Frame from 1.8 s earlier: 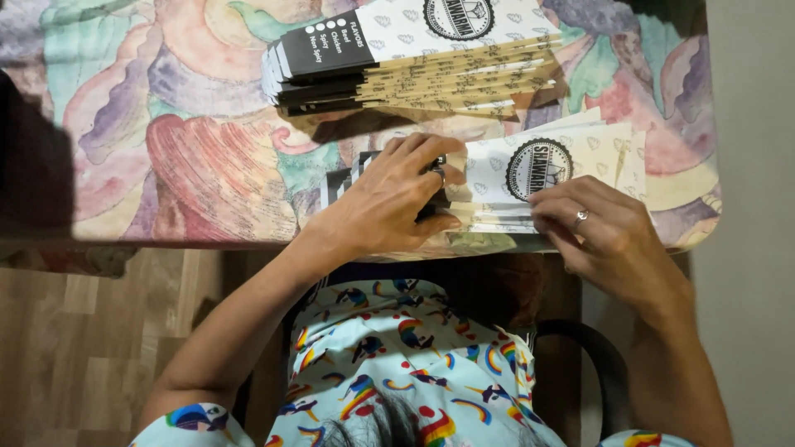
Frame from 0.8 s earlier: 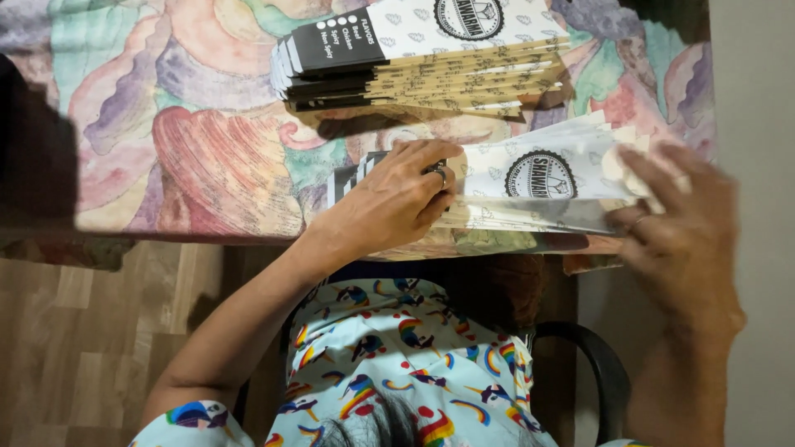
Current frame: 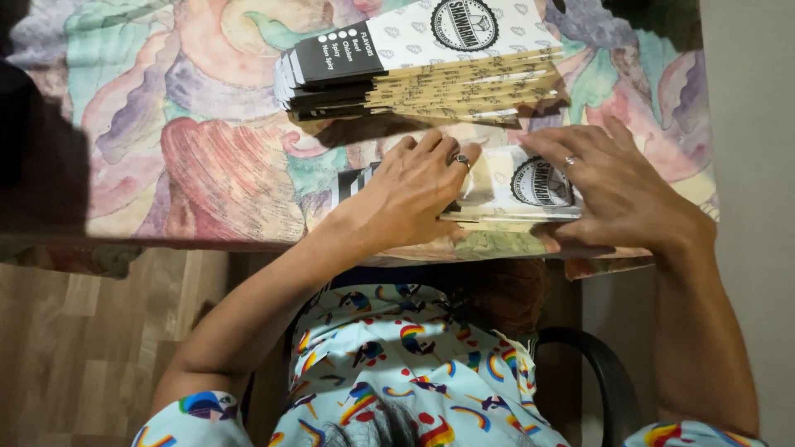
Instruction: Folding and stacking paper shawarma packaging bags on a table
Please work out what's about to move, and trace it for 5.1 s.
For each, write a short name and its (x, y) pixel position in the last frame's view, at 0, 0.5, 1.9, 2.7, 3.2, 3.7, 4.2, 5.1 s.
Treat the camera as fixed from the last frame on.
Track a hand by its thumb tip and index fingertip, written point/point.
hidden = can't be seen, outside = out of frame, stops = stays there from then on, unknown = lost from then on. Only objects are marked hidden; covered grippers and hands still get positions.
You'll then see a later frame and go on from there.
bunch of shawarma paper bags: (422, 37) (422, 37) (504, 118) (343, 158) (403, 206) (453, 220) (460, 230) (404, 234)
shawarma paper bag: (507, 180) (494, 192) (494, 192) hidden hidden hidden hidden hidden
shawarma paper bag: hidden hidden hidden (575, 162) (503, 148) (503, 148) (503, 148) hidden
left hand: (470, 243)/(481, 142) (470, 214)/(463, 149) (420, 150)/(438, 65) (258, 239)/(260, 143) (301, 270)/(309, 191) (380, 269)/(391, 196) (381, 284)/(389, 199) (313, 296)/(314, 218)
right hand: (532, 247)/(516, 136) (510, 205)/(519, 145) (633, 115)/(657, 86) (694, 174)/(708, 152) (623, 170)/(634, 170) (552, 221)/(556, 188) (565, 211)/(584, 186) (543, 220)/(551, 191)

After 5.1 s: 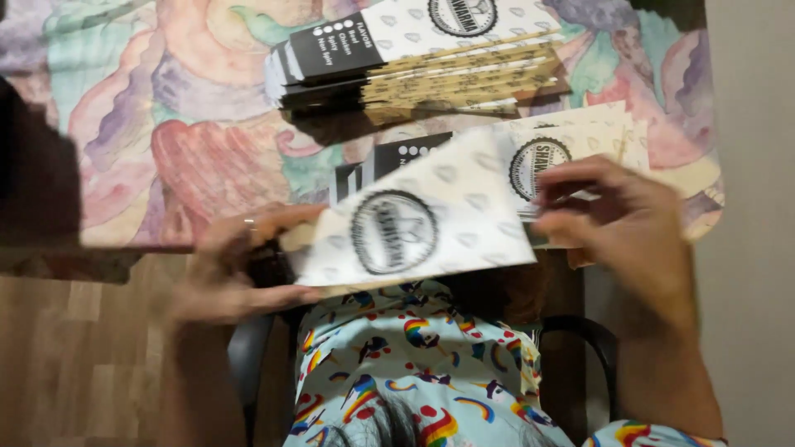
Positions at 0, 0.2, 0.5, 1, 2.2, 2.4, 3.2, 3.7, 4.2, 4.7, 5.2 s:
bunch of shawarma paper bags: (404, 230) (427, 241) (433, 242) (216, 210) (459, 234) (446, 219) (489, 218) (512, 218) (476, 228) (470, 222) (459, 231)
shawarma paper bag: hidden hidden hidden (536, 171) (497, 145) (497, 145) hidden hidden hidden hidden hidden
shawarma paper bag: hidden hidden hidden hidden hidden (604, 203) (509, 165) (485, 154) stops
left hand: (315, 297)/(311, 217) (349, 303)/(355, 214) (356, 304)/(359, 217) (171, 305)/(148, 220) (384, 293)/(385, 206) (372, 274)/(374, 185) (465, 232)/(469, 122) (458, 283)/(478, 166) (412, 287)/(417, 185) (396, 273)/(396, 190) (410, 273)/(404, 242)
right hand: (546, 211)/(553, 181) (527, 218)/(536, 203) (541, 212)/(544, 193) (664, 165)/(674, 151) (560, 201)/(578, 190) (682, 220)/(676, 182) unknown

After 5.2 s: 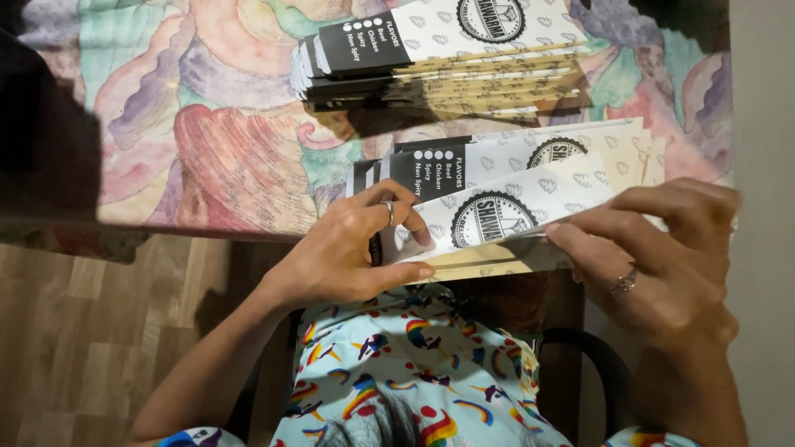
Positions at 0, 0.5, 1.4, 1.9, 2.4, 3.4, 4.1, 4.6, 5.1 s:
bunch of shawarma paper bags: (484, 233) (479, 256) (498, 242) (323, 173) (220, 144) (447, 239) (400, 222) (470, 226) (332, 189)
shawarma paper bag: hidden hidden (554, 248) (587, 142) (518, 167) (499, 148) hidden hidden hidden
shawarma paper bag: hidden hidden hidden hidden hidden (540, 229) (542, 169) (503, 141) hidden
left hand: (429, 271)/(425, 241) (429, 284)/(428, 260) (424, 265)/(420, 261) (249, 230)/(248, 215) (150, 229)/(137, 217) (352, 269)/(350, 257) (308, 296)/(316, 237) (400, 284)/(405, 225) (260, 270)/(252, 208)
right hand: (558, 240)/(551, 220) (570, 266)/(559, 243) (602, 290)/(585, 289) (737, 231)/(748, 175) (596, 193)/(592, 191) (655, 177)/(666, 185) (686, 161)/(631, 167) (564, 198)/(580, 180) (662, 189)/(677, 169)

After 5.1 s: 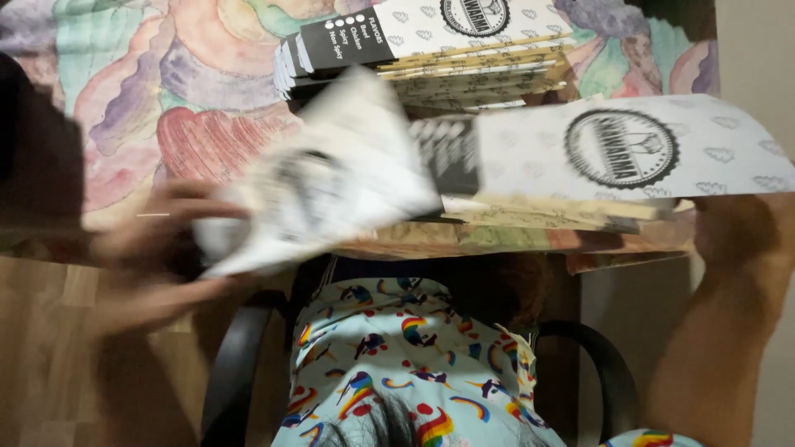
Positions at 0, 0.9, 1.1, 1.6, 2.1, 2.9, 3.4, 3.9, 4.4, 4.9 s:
bunch of shawarma paper bags: (317, 192) (484, 228) (486, 229) (484, 212) (492, 215) (498, 201) (501, 201) (495, 201) (481, 190) (223, 130)
shawarma paper bag: (578, 149) (502, 145) (502, 145) (502, 145) (502, 145) hidden hidden hidden hidden hidden
shawarma paper bag: hidden hidden hidden hidden hidden hidden hidden hidden (547, 191) (571, 135)
left hand: (246, 277)/(236, 214) (409, 286)/(414, 224) (404, 285)/(407, 224) (383, 266)/(386, 224) (375, 242)/(369, 232) (407, 277)/(418, 223) (423, 261)/(410, 215) (399, 230)/(393, 229) (403, 244)/(387, 235) (138, 233)/(121, 227)
right hand: (650, 183)/(663, 162) (570, 209)/(589, 184) (604, 210)/(609, 184) (608, 189)/(627, 168) (622, 185)/(649, 158) (624, 169)/(647, 146) (634, 164)/(644, 161) (614, 165)/(634, 168) (519, 223)/(527, 203) (689, 190)/(661, 154)

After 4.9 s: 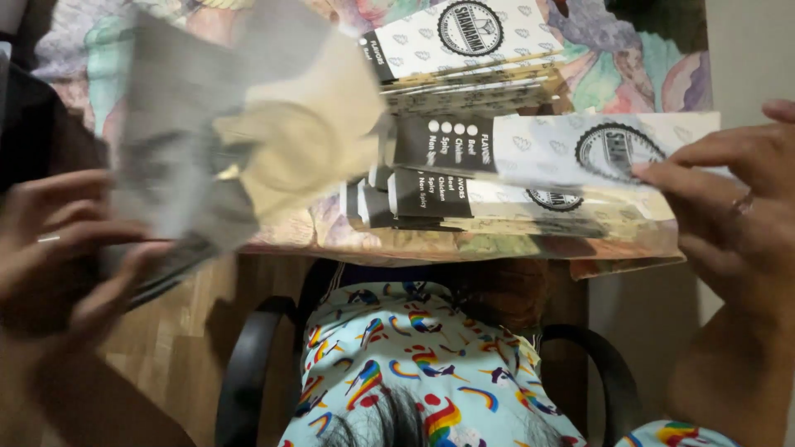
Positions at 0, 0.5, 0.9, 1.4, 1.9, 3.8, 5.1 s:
bunch of shawarma paper bags: (236, 149) (324, 150) (442, 217) (170, 169) (368, 154) hidden (522, 178)
shawarma paper bag: (559, 149) (510, 177) (542, 143) hidden hidden hidden hidden
shawarma paper bag: hidden hidden (516, 211) (541, 167) (515, 182) hidden hidden
left hand: (160, 244)/(146, 239) (228, 247)/(219, 241) (353, 264)/(351, 246) (124, 241)/(96, 214) (285, 243)/(275, 220) (519, 240)/(504, 217) (483, 245)/(495, 122)
right hand: (671, 200)/(641, 168) (559, 224)/(553, 195) (576, 186)/(639, 143) (696, 177)/(678, 149) (629, 163)/(626, 163) unknown

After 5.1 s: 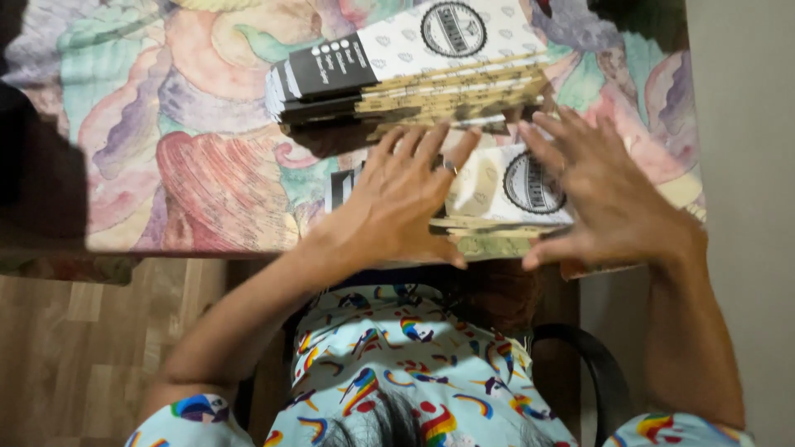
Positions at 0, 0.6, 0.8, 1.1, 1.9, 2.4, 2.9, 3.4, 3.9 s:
bunch of shawarma paper bags: (416, 47) (416, 47) (416, 47) (417, 45) (495, 115) (496, 189) (476, 199) (178, 190) (424, 232)
shawarma paper bag: hidden hidden hidden hidden hidden hidden hidden (520, 173) (494, 148)
left hand: (467, 251)/(476, 128) (425, 211)/(427, 155) (397, 202)/(390, 149) (411, 101)/(378, 23) (417, 127)/(419, 56) (416, 242)/(438, 136) (396, 246)/(411, 153) (134, 289)/(116, 195) (336, 279)/(343, 208)
right hand: (520, 251)/(517, 129) (530, 210)/(550, 150) (546, 210)/(576, 151) (551, 213)/(587, 151) (644, 125)/(653, 94) (610, 174)/(621, 152) (608, 186)/(614, 202) (638, 173)/(640, 166) (543, 217)/(549, 196)

